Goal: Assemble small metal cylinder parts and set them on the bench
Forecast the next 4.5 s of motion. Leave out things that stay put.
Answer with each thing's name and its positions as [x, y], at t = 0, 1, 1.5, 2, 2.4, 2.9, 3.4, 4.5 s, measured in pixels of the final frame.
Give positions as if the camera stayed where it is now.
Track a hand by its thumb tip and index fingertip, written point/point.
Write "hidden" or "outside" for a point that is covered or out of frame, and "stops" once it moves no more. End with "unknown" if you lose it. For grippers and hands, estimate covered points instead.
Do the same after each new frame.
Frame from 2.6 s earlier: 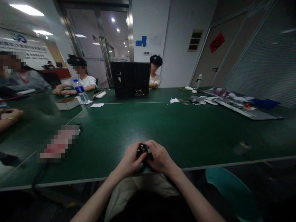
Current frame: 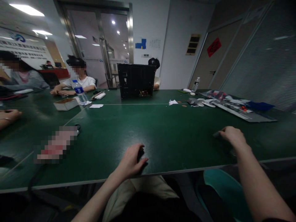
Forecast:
grey metal cylinder: [217, 134] [174, 140] [142, 150] [140, 147] [140, 147] [139, 148] [143, 149] [149, 149]
black round part with silver top: [140, 154] [140, 153] [139, 153] [135, 151] [135, 149] [135, 151] [138, 151] [137, 148]
left hand: [146, 159]/[145, 148] [146, 160]/[145, 149] [142, 155]/[143, 150] [141, 150]/[142, 145] [140, 150]/[140, 144] [140, 152]/[142, 145] [141, 154]/[143, 146] [139, 154]/[139, 142]
right hand: [219, 131]/[221, 133] [177, 137]/[175, 138] [144, 149]/[142, 149] [146, 146]/[144, 146] [145, 147]/[145, 148] [145, 147]/[143, 147] [144, 148]/[142, 146] [148, 154]/[144, 144]

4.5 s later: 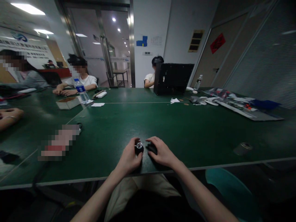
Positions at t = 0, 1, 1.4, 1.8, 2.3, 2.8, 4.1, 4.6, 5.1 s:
grey metal cylinder: [151, 147] [218, 129] [217, 130] stops
tiny metal nut: [147, 147] [147, 147] [147, 147] [147, 147] [145, 145] [144, 141] hidden hidden hidden
left hand: [140, 153]/[141, 140] [136, 148]/[138, 140] [137, 148]/[139, 140] [139, 151]/[143, 147] [141, 152]/[144, 149] [141, 152]/[144, 148] [144, 152]/[145, 148] stops
right hand: [150, 152]/[146, 142] [213, 130]/[217, 127] unknown

